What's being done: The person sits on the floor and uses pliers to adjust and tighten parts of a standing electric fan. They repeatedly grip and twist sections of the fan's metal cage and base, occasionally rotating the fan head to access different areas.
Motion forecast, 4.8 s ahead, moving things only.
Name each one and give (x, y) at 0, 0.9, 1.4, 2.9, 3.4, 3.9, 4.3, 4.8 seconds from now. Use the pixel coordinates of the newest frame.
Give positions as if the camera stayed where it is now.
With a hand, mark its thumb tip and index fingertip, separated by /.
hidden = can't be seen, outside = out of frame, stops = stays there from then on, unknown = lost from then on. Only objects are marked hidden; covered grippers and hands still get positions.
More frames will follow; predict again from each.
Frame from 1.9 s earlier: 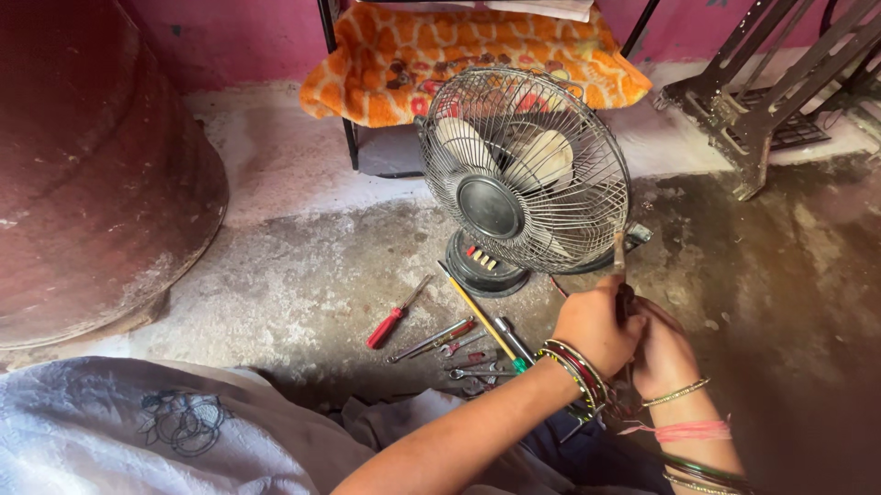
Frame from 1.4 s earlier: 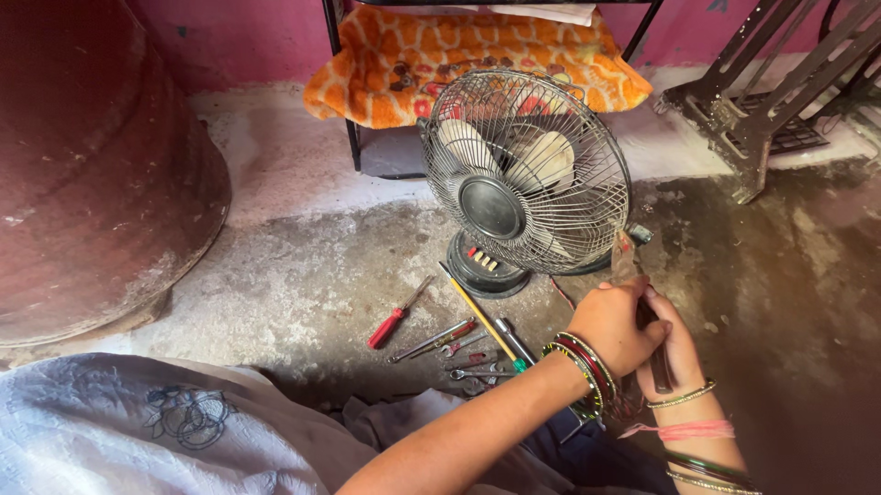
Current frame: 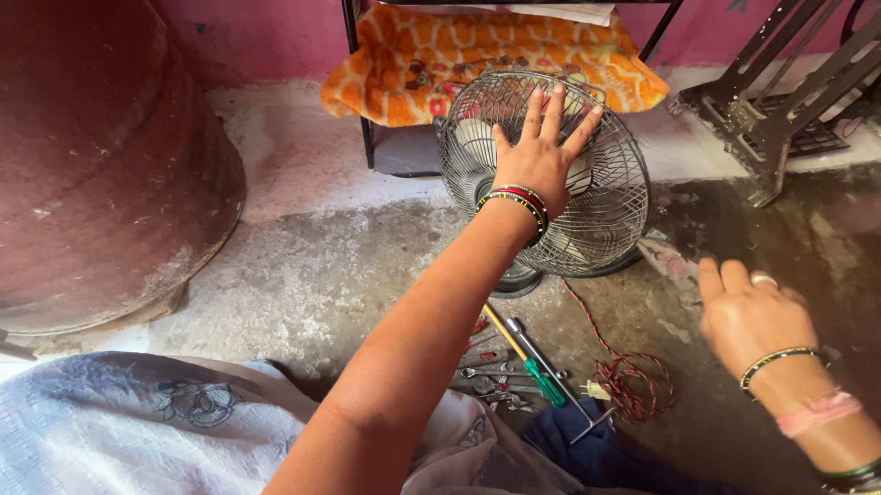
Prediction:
black table fan with wire cage: (542, 186) (541, 183) (541, 181) (526, 188) (526, 191) (522, 190) stops
rusty pliers with brown handles: (695, 282) (653, 322) (704, 284) (581, 378) (578, 389) (575, 397) (575, 376) (584, 360)
right hand: (716, 317)/(715, 270) (650, 338)/(625, 307) (676, 296)/(700, 269) (571, 381)/(565, 365) (567, 393)/(559, 366) (565, 400)/(561, 379) (570, 386)/(564, 349) (580, 368)/(570, 349)

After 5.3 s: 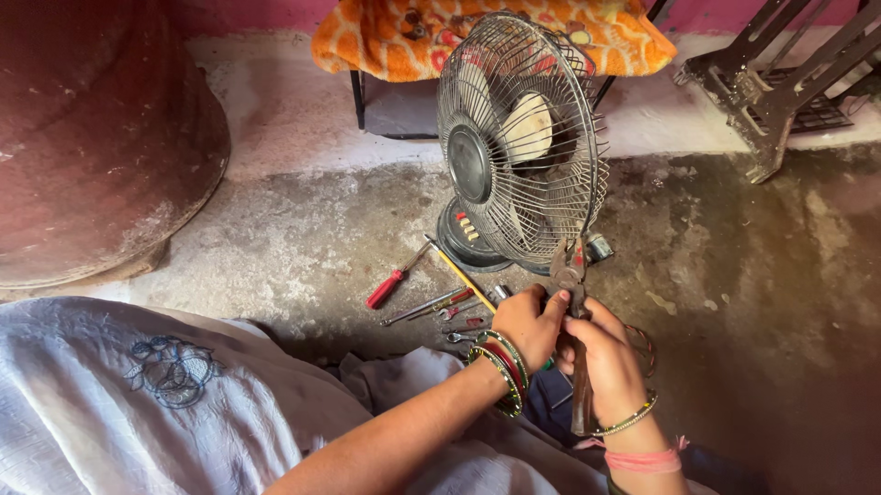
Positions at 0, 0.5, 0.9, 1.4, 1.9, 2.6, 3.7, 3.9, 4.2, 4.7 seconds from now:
rusty pliers with brown handles: (575, 323) (579, 321) (580, 321) (576, 322) (574, 320) (574, 323) (630, 301) (639, 300) (643, 296) (608, 344)
left hand: (563, 292)/(548, 311) (571, 295)/(550, 307) (571, 292)/(552, 300) (571, 291)/(553, 297) (575, 286)/(567, 312) (573, 286)/(554, 308) (539, 191)/(605, 127) (541, 191)/(608, 124) (550, 202)/(608, 123) (547, 199)/(598, 123)
right hand: (570, 319)/(559, 312) (579, 318)/(566, 307) (584, 313)/(567, 303) (593, 312)/(573, 300) (599, 317)/(568, 302) (595, 301)/(541, 297) (636, 331)/(669, 330) (648, 327)/(687, 315) (658, 325)/(695, 311) (621, 365)/(586, 358)

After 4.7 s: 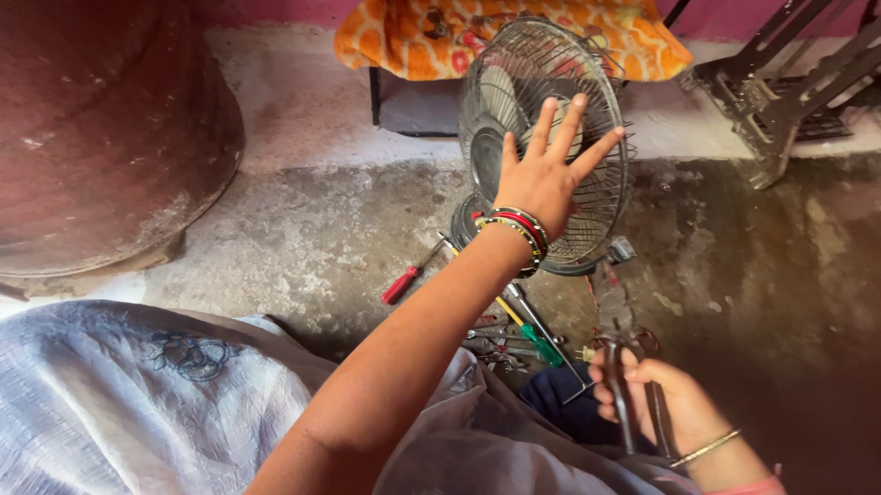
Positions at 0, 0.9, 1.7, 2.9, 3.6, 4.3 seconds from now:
rusty pliers with brown handles: (624, 351) (528, 367) (530, 378) stops
left hand: (563, 204)/(618, 132) (574, 217)/(623, 129) (582, 237)/(625, 132) (575, 231)/(619, 131) (595, 263)/(611, 240) (561, 264)/(601, 241)
right hand: (632, 371)/(596, 363) (529, 386)/(550, 365) (608, 250)/(610, 249) (617, 249)/(616, 234) (619, 243)/(615, 232) (616, 239)/(617, 231)

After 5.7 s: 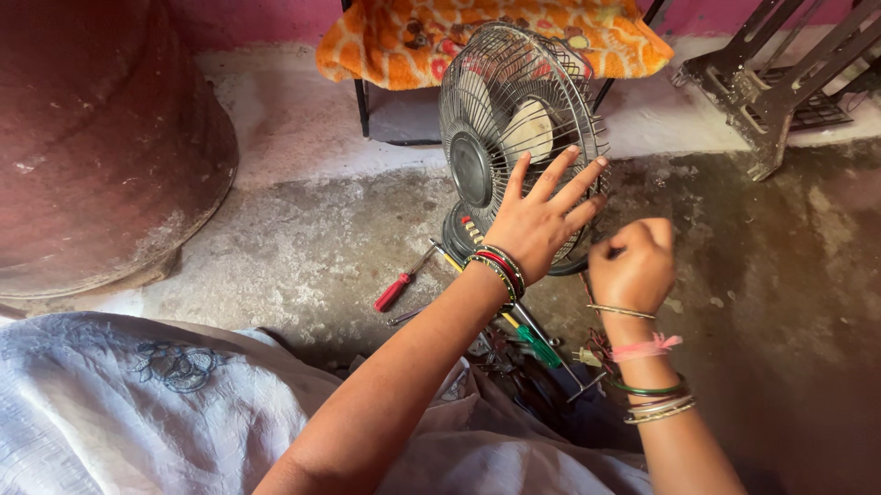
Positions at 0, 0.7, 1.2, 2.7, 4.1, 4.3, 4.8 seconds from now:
rusty pliers with brown handles: (524, 384) (524, 384) (527, 377) (517, 294) (498, 274) (529, 86) (547, 59)
left hand: (557, 230)/(601, 196) (566, 229)/(598, 199) (558, 231)/(587, 212) (554, 72)/(537, 46) (535, 52)/(550, 36) (533, 43)/(554, 32) (535, 64)/(542, 42)
right hand: (609, 241)/(617, 246) (562, 324)/(565, 321) (539, 375)/(550, 371) (562, 361)/(540, 317) (525, 366)/(502, 323) (583, 294)/(559, 249) (606, 122)/(597, 103)

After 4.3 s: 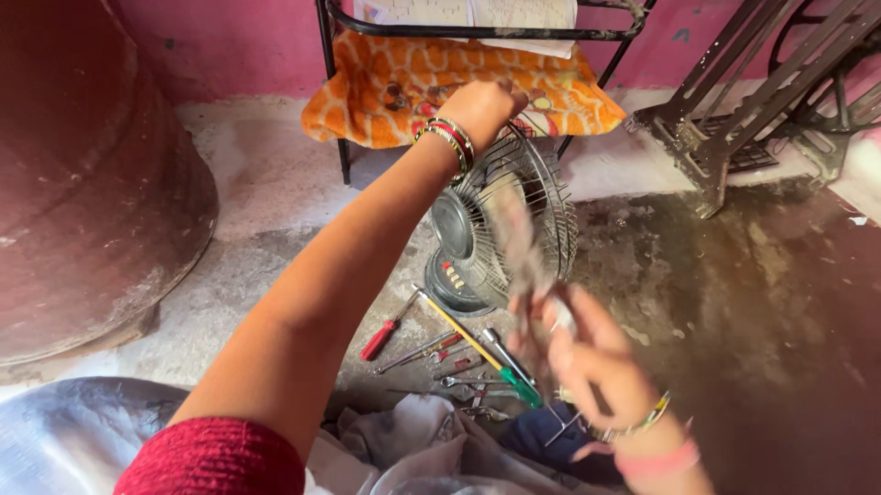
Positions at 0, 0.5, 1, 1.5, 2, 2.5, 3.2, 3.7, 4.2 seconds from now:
black table fan with wire cage: (502, 214) (502, 220) (499, 215) (497, 230) (498, 244) (496, 249) (502, 246) (488, 245) (490, 244)
rusty pliers with brown handles: (537, 289) (548, 176) (552, 186) (562, 229) (574, 268) (580, 276) (636, 264) (570, 278) (573, 270)
left hand: (503, 109)/(522, 99) (506, 127)/(512, 108) (499, 151)/(511, 108) (510, 192)/(507, 135) (521, 224)/(517, 161) (526, 233)/(525, 167) (517, 224)/(513, 161) (515, 221)/(512, 158) (520, 227)/(515, 160)
right hand: (564, 350)/(539, 305) (576, 193)/(567, 176) (573, 194)/(562, 173) (602, 243)/(563, 220) (629, 289)/(595, 281) (631, 299)/(593, 286) (669, 281)/(634, 260) (630, 293)/(587, 287) (629, 282)/(587, 278)

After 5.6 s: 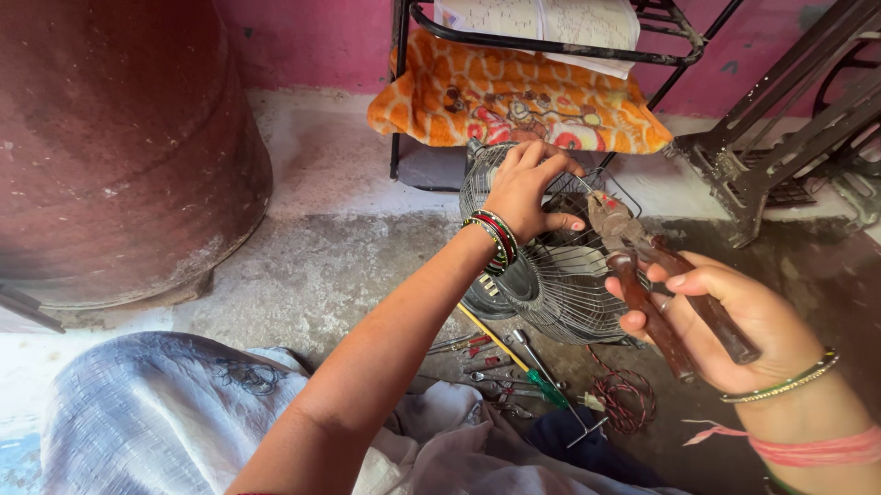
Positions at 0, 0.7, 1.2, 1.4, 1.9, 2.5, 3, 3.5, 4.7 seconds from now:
black table fan with wire cage: (546, 247) (548, 244) (549, 241) (551, 238) (549, 221) (543, 224) (549, 223) (548, 223) (541, 223)
rusty pliers with brown handles: (647, 271) (639, 256) (628, 269) (625, 299) (554, 336) (533, 381) (533, 374) (526, 333) (588, 206)
left hand: (577, 233)/(579, 172) (584, 229)/(584, 169) (577, 223)/(579, 168) (573, 218)/(571, 163) (558, 170)/(555, 122) (551, 170)/(549, 126) (552, 147)/(557, 120) (557, 136)/(556, 132) (557, 135)/(568, 133)
right hand: (682, 283)/(653, 274) (661, 257)/(616, 251) (662, 337)/(649, 294) (650, 359)/(632, 315) (565, 363)/(553, 333) (524, 402)/(531, 380) (527, 394)/(536, 370) (544, 382)/(540, 353) (595, 218)/(586, 216)

